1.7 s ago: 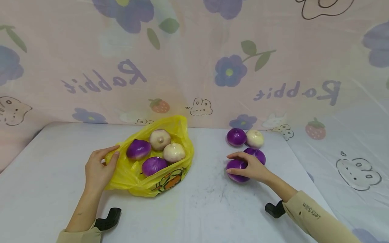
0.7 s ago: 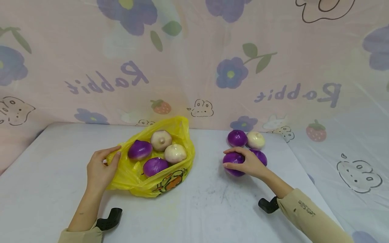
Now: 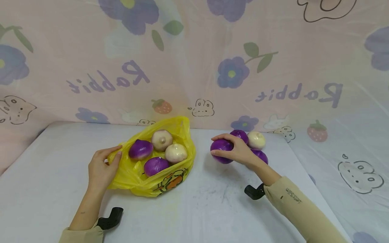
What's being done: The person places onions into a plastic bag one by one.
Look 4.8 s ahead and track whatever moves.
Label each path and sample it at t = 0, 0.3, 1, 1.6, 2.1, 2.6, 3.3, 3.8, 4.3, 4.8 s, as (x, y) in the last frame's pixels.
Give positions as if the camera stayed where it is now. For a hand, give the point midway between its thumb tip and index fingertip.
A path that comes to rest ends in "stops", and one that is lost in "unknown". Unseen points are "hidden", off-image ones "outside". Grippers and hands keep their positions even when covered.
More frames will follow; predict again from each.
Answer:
purple onion: (222, 151) (210, 144) (183, 140) (169, 143) (162, 146) (162, 148) (153, 156) stops
right hand: (214, 146) (202, 139) (174, 137) (158, 141) (152, 143) (163, 143) (155, 154) (161, 148) (177, 136) (188, 132)

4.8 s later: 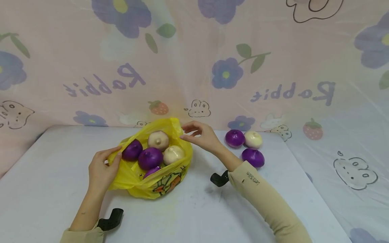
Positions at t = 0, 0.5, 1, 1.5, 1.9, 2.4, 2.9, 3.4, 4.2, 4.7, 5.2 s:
purple onion: (235, 138) (235, 138) (235, 138) (235, 138) (232, 137) (230, 137) (226, 136) (219, 129) (201, 122) (185, 120) (168, 129)
right hand: (183, 133) (199, 127) (213, 128) (221, 131) (227, 133) (230, 133) (227, 134) (218, 127) (200, 119) (184, 118) (166, 128)

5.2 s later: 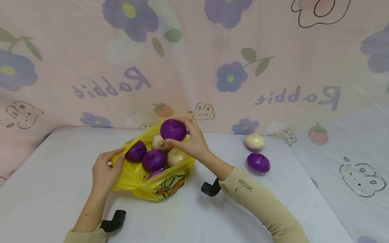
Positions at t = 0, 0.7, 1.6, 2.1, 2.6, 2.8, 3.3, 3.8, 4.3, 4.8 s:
purple onion: (173, 130) (147, 155) (139, 171) stops
right hand: (171, 130) (144, 157) (137, 171) (137, 172) (151, 154) (160, 150) (175, 146) (192, 143) (206, 146) (224, 148)

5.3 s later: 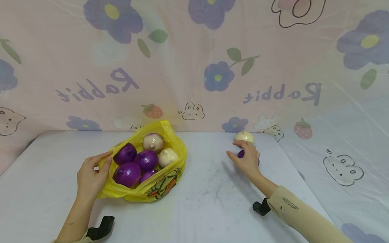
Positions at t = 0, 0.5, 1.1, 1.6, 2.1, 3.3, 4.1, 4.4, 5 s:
purple onion: (247, 158) (246, 158) (244, 158) (238, 155) (230, 150) (195, 135) (160, 136) (149, 140) (139, 141)
right hand: (233, 149) (247, 153) (246, 156) (240, 153) (231, 148) (192, 133) (158, 134) (146, 138) (135, 140)

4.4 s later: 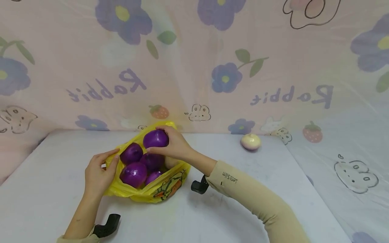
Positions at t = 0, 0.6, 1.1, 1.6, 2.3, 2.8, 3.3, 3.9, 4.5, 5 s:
purple onion: (156, 140) (145, 142) stops
right hand: (152, 139) (141, 140) (142, 140) (145, 138) (144, 134) (149, 137) (166, 135) (195, 129) (218, 128) (233, 128)

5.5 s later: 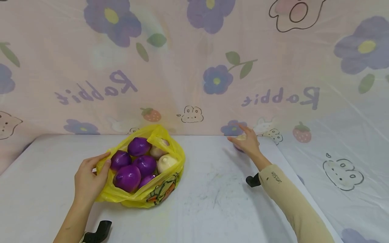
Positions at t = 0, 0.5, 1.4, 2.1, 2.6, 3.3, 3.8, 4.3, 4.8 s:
white onion: (243, 142) (242, 141) (235, 136) (207, 134) (185, 136) (157, 150) (152, 159) stops
right hand: (237, 131) (245, 137) (236, 135) (210, 133) (187, 135) (160, 149) (152, 160) (148, 161) (151, 159)

